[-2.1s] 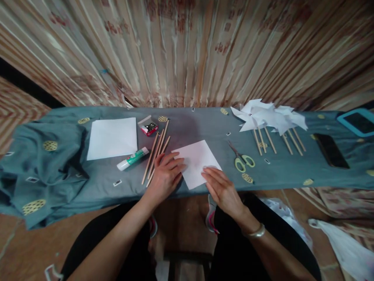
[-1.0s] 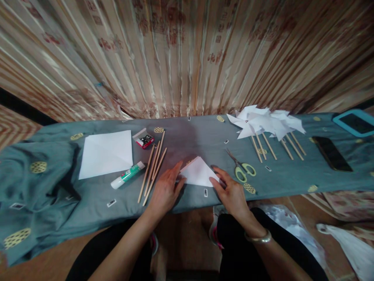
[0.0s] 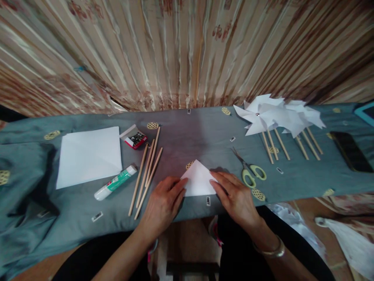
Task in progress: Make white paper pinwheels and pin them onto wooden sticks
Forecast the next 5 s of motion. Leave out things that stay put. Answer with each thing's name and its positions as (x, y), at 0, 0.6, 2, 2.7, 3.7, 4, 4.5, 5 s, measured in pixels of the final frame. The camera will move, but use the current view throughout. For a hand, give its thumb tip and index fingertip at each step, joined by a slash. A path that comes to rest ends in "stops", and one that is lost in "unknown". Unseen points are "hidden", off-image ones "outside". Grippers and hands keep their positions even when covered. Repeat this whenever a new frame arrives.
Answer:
white square paper sheet: (198, 181) (198, 181) (197, 178) (200, 181) (198, 187) (201, 182) (208, 196) (205, 190)
left hand: (183, 190)/(188, 181) (184, 189)/(187, 179) (204, 216)/(206, 193) (177, 219)/(180, 197) (172, 218)/(171, 196) (182, 198)/(180, 175) (190, 204)/(204, 205) (182, 201)/(193, 190)
right hand: (214, 182)/(209, 174) (214, 182)/(209, 172) (208, 188)/(211, 171) (234, 188)/(227, 174) (224, 191)/(222, 186) (229, 193)/(227, 193) (225, 208)/(215, 199) (226, 203)/(216, 198)

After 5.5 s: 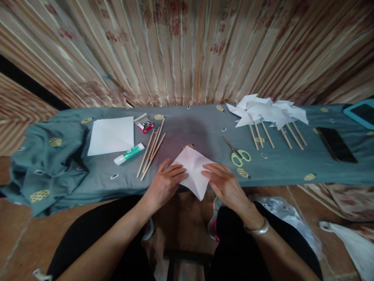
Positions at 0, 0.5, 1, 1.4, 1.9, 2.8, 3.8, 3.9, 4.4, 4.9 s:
white square paper sheet: (193, 170) (191, 163) (188, 160) (189, 160) (189, 160) (188, 160) (184, 162) (184, 163) (187, 163) (190, 161)
left hand: (180, 179)/(189, 176) (177, 170)/(177, 170) (191, 182)/(197, 167) (194, 184)/(195, 165) (195, 184)/(195, 164) (196, 184)/(195, 164) (197, 187)/(194, 164) (197, 187)/(194, 165) (183, 187)/(183, 166) (181, 186)/(182, 166)
right hand: (209, 178)/(199, 175) (203, 166)/(201, 161) (201, 163)/(200, 158) (202, 162)/(201, 158) (203, 162)/(201, 159) (201, 163)/(194, 152) (194, 157)/(187, 149) (194, 158)/(188, 149) (192, 159)/(188, 149) (198, 167)/(204, 150)

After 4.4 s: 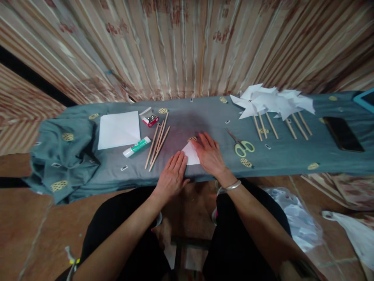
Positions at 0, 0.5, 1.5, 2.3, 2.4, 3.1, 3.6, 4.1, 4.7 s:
white square paper sheet: (191, 155) (194, 153) (193, 155) (193, 155) (194, 155) (197, 141) (197, 143) (200, 137) (205, 132)
left hand: (188, 177)/(188, 157) (186, 177)/(186, 157) (174, 181)/(177, 162) (174, 167)/(176, 152) (174, 167)/(175, 151) (183, 145)/(175, 132) (188, 145)/(186, 144) (187, 136)/(186, 136) (191, 128)/(189, 132)
right hand: (196, 151)/(192, 141) (202, 158)/(208, 142) (216, 157)/(217, 145) (208, 159)/(207, 150) (209, 158)/(207, 151) (218, 142)/(217, 141) (223, 132)/(223, 124) (208, 135)/(208, 131) (212, 133)/(213, 129)

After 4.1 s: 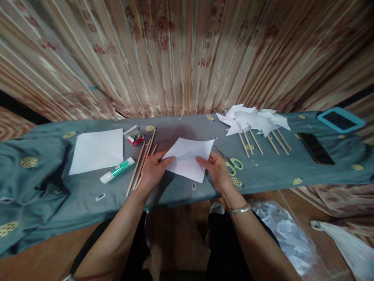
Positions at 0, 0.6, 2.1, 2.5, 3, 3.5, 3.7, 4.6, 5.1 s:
white square paper sheet: (189, 158) (194, 153) (144, 122) (149, 125) (165, 130) (168, 130) (168, 130) (168, 131) (172, 133)
green-handled scissors: (230, 162) (230, 162) (192, 161) (183, 172) (188, 172) stops
left hand: (176, 158)/(174, 157) (180, 150)/(178, 152) (129, 133)/(130, 134) (132, 134)/(133, 135) (150, 135)/(151, 136) (154, 136)/(154, 138) stops
right hand: (197, 158)/(197, 151) (201, 155)/(202, 150) (194, 163)/(189, 162) (186, 172)/(175, 169) (188, 179)/(179, 172) (188, 177)/(179, 170) (187, 177)/(179, 170) (186, 181)/(179, 172) (187, 184)/(180, 172)

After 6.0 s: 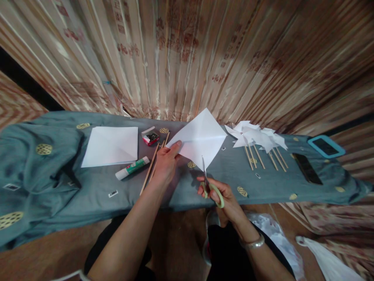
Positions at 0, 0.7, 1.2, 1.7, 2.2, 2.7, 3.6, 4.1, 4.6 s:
white square paper sheet: (199, 140) (194, 142) (193, 140) (193, 139) (192, 139) (195, 142) (199, 144) (202, 147) (202, 147)
left hand: (184, 142)/(181, 143) (179, 139)/(175, 141) (178, 139)/(174, 139) (178, 139)/(174, 139) (178, 139)/(174, 138) (181, 141)/(177, 141) (184, 143)/(181, 143) (188, 145)/(184, 146) (187, 145)/(184, 146)
right hand: (210, 192)/(197, 179) (203, 193)/(192, 181) (203, 194)/(194, 180) (199, 193)/(195, 179) (198, 191)/(193, 179) (198, 188)/(194, 177) (199, 185)/(194, 179) stops

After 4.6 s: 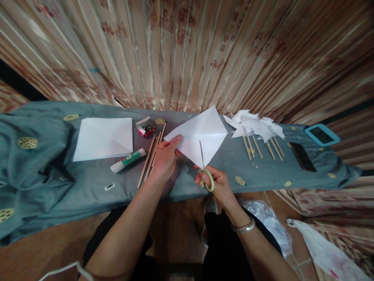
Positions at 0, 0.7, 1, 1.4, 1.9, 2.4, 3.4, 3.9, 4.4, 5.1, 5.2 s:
white square paper sheet: (199, 137) (202, 139) (190, 132) (186, 141) (205, 164) (208, 146) (174, 132) (183, 135) stops
green-handled scissors: (205, 170) (205, 171) (200, 182) (240, 167) (233, 159) (231, 149) (200, 186) (201, 182) stops
left hand: (184, 135)/(181, 137) (185, 136)/(182, 137) (174, 132)/(172, 131) (172, 136)/(169, 136) (199, 150)/(196, 150) (211, 162)/(204, 152) (180, 143)/(174, 140) (188, 146)/(181, 143) stops
right hand: (199, 174)/(194, 171) (199, 175)/(195, 175) (199, 190)/(190, 182) (231, 175)/(226, 165) (219, 164)/(222, 156) (218, 152)/(223, 149) (196, 194)/(190, 190) (196, 190)/(190, 185) (196, 188)/(190, 185) stops

